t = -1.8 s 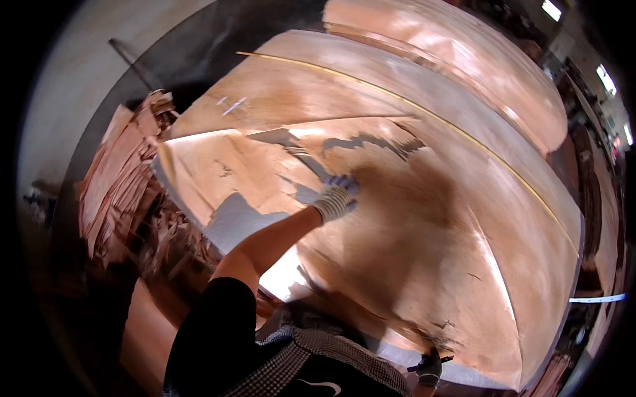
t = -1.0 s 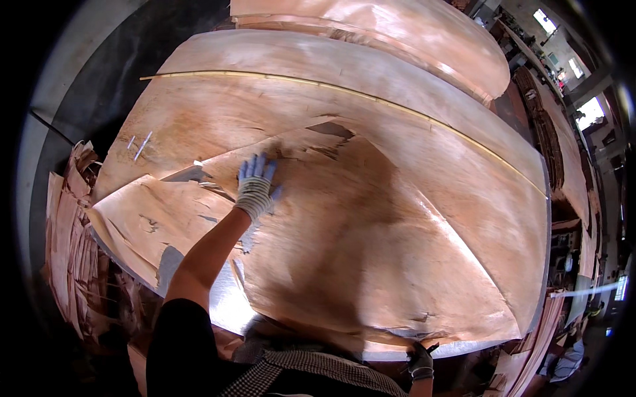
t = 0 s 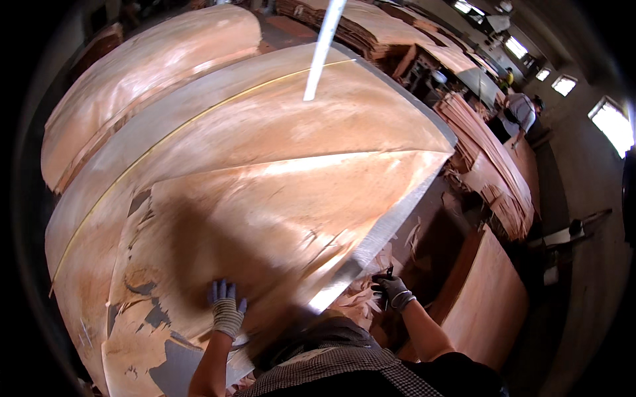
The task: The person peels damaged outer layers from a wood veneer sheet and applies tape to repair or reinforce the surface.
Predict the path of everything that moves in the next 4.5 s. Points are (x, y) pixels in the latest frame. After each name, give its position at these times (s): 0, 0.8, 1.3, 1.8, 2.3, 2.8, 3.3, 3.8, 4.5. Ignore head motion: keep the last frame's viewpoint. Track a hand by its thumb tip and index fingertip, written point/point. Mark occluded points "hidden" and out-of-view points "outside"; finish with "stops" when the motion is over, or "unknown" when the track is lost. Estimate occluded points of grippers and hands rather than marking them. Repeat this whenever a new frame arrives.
large torn wood veneer sheet: (194, 184) (194, 184) (194, 184) (353, 138) (362, 136) (359, 135) (374, 125) (370, 124) (357, 122)
small black utility knife: (387, 284) (470, 223) (457, 149) (425, 122) (418, 113) (416, 119) (405, 104) (403, 85) (398, 101)
left hand: (247, 300)/(233, 280) (359, 239)/(350, 233) (426, 181)/(420, 176) (405, 187)/(395, 198) (408, 195)/(405, 197) (410, 203)/(410, 205) (441, 153)/(430, 140) (433, 147)/(431, 146) (436, 144)/(427, 136)
right hand: (379, 278)/(375, 275) (464, 225)/(462, 223) (454, 150)/(452, 149) (433, 106)/(431, 107) (411, 111)/(411, 112) (410, 117)/(412, 117) (399, 97)/(400, 99) (398, 85)/(394, 83) (393, 99)/(387, 94)

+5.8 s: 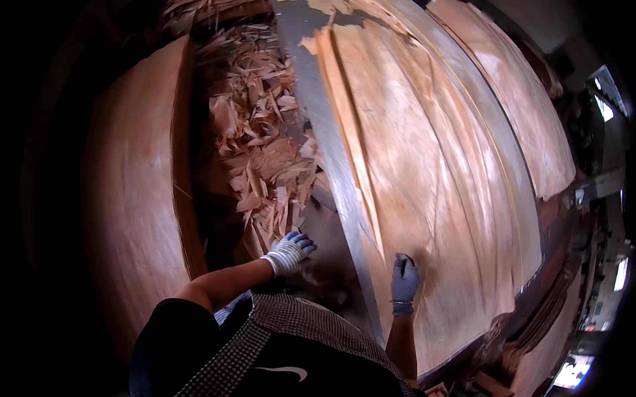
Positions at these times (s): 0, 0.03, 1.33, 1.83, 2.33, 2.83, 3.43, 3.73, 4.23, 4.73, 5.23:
large torn wood veneer sheet: (432, 159) (432, 159) (432, 159) outside outside outside outside outside outside outside outside
long thin bamboo stick: (477, 114) (477, 114) (477, 114) (477, 114) (477, 114) (477, 114) (477, 114) (477, 114) (477, 114) (396, 19) (405, 16)
small black utility knife: (402, 267) (395, 260) (277, 3) outside outside outside outside outside outside outside outside
left hand: (308, 261)/(315, 247) (300, 254)/(306, 241) (188, 98)/(188, 100) (235, 0)/(237, 1) (226, 2)/(226, 5) outside outside outside outside outside/(408, 1) outside
right hand: (401, 260)/(400, 257) (393, 254)/(393, 251) (273, 3)/(275, 4) outside outside outside outside outside outside outside outside

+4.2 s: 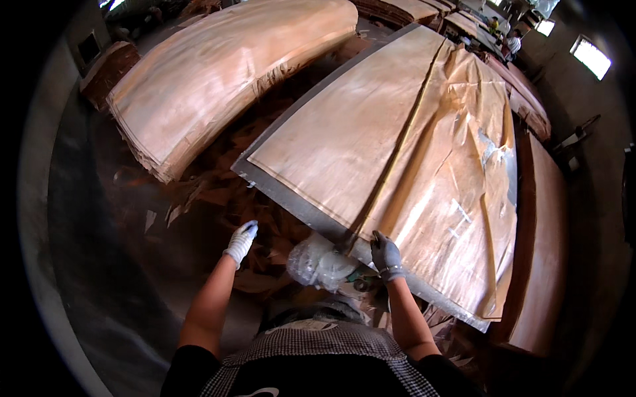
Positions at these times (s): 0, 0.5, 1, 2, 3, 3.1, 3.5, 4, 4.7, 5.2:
large torn wood veneer sheet: (412, 149) (407, 113) (402, 104) (393, 109) (411, 147) (411, 145) (406, 142) (406, 135) stops
long thin bamboo stick: (407, 129) (407, 104) (388, 95) (368, 92) (369, 108) (369, 108) (369, 108) (369, 108) (386, 112) (450, 145)
small black utility knife: (377, 240) (363, 231) (320, 231) (296, 214) (376, 279) (388, 270) (388, 265) (355, 269) (314, 194) (375, 269)
left hand: (254, 227)/(257, 222) (265, 163)/(253, 154) (304, 124)/(309, 123) (257, 168)/(256, 165) (240, 158)/(238, 152) (239, 156)/(237, 150) (230, 150)/(231, 145) (236, 169)/(236, 166) (263, 185)/(268, 167) (266, 184)/(269, 168)
right hand: (376, 241)/(378, 233) (361, 224)/(381, 219) (321, 232)/(341, 225) (290, 213)/(311, 206) (400, 269)/(394, 268) (412, 260)/(406, 262) (403, 256)/(398, 260) (361, 260)/(360, 259) (312, 192)/(325, 183) (374, 265)/(392, 260)

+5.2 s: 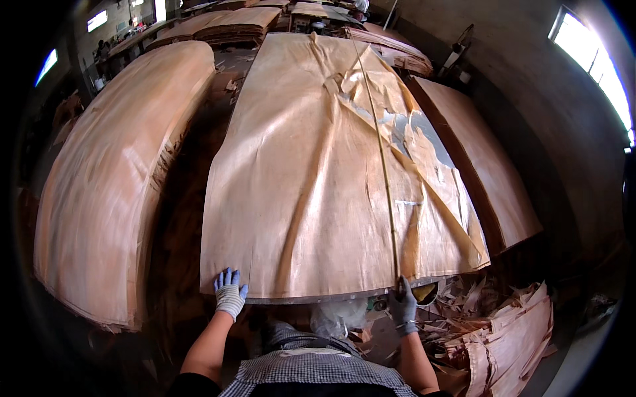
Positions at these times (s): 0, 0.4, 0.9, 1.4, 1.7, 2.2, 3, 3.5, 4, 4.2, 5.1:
large torn wood veneer sheet: (328, 154) (328, 154) (328, 154) (328, 154) (328, 154) (328, 154) (410, 167) (394, 159) (275, 160) stops
long thin bamboo stick: (381, 149) (402, 168) (363, 173) (296, 156) (260, 155) (179, 147) stops
small black utility knife: (395, 295) (415, 302) (395, 311) (317, 306) (357, 333) (467, 301) (519, 217) (486, 270) (513, 257) (512, 238) (495, 184)
left hand: (245, 288)/(236, 271) (255, 290)/(245, 273) (284, 306)/(274, 290) (306, 277)/(301, 265) (250, 271)/(244, 258) (309, 280)/(305, 260) (414, 274)/(419, 254) (420, 283)/(419, 267) (463, 236)/(456, 225) (460, 223)/(454, 214) (452, 137)/(445, 131)
right hand: (392, 292)/(401, 279) (416, 300)/(421, 288) (392, 303)/(395, 290) (316, 313)/(314, 297) (358, 331)/(356, 319) (467, 296)/(469, 292) (519, 209)/(519, 212) (483, 257)/(483, 259) (507, 250)/(506, 251) (507, 231)/(506, 230) (492, 182)/(490, 183)

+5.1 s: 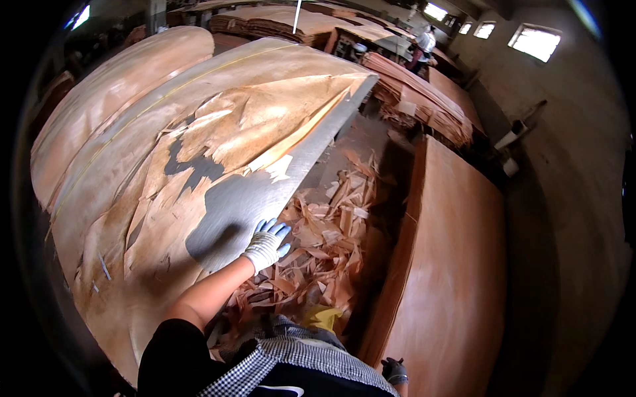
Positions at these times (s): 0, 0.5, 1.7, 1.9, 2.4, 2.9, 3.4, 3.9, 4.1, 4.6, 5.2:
large torn wood veneer sheet: (174, 159) (174, 159) (270, 82) (263, 91) (245, 103) (228, 120) (228, 100) (200, 121) (189, 131) (184, 152) (167, 149)
small black utility knife: (392, 366) (372, 207) (347, 115) (349, 132) (347, 133) (354, 129) (306, 102) (287, 127) (294, 127) (254, 110) (192, 126)
left hand: (287, 247)/(286, 228) (295, 191)/(288, 173) (280, 141)/(277, 142) (291, 172)/(287, 175) (270, 165)/(255, 163) (234, 162)/(222, 174) (264, 119)/(247, 108) (213, 140)/(201, 135) (199, 163)/(184, 157) (207, 309)/(210, 330) (175, 316)/(174, 313)
right hand: (386, 360)/(386, 359) (368, 196)/(365, 193) (339, 105)/(336, 104) (340, 123)/(338, 123) (338, 125)/(334, 125) (342, 121)/(338, 122) (307, 103)/(301, 100) (293, 128)/(284, 126) (296, 128)/(288, 126) (253, 111)/(251, 111) (183, 133)/(180, 130)

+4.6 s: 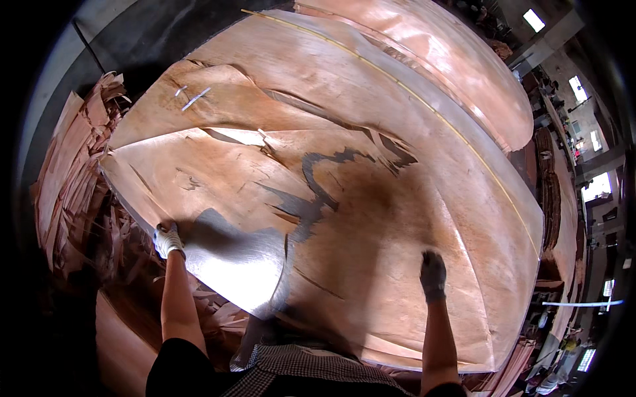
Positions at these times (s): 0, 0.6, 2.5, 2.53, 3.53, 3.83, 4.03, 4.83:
large torn wood veneer sheet: (358, 169) (338, 147) (276, 127) (274, 125) (284, 135) (290, 153) (274, 154) (300, 141)
small black utility knife: (426, 260) (397, 169) (318, 163) (317, 162) (332, 189) (340, 187) (341, 187) (349, 214)
left hand: (173, 224)/(156, 224) (138, 201)/(142, 199) (165, 234)/(169, 234) (164, 232)/(168, 232) (161, 236)/(167, 250) (136, 187)/(136, 182) (135, 190)/(128, 175) (128, 160)/(120, 145)
right hand: (425, 259)/(425, 256) (384, 158)/(388, 152) (321, 131)/(322, 137) (322, 129)/(322, 134) (323, 159)/(327, 163) (331, 163)/(335, 164) (331, 159)/(336, 163) (344, 206)/(348, 207)

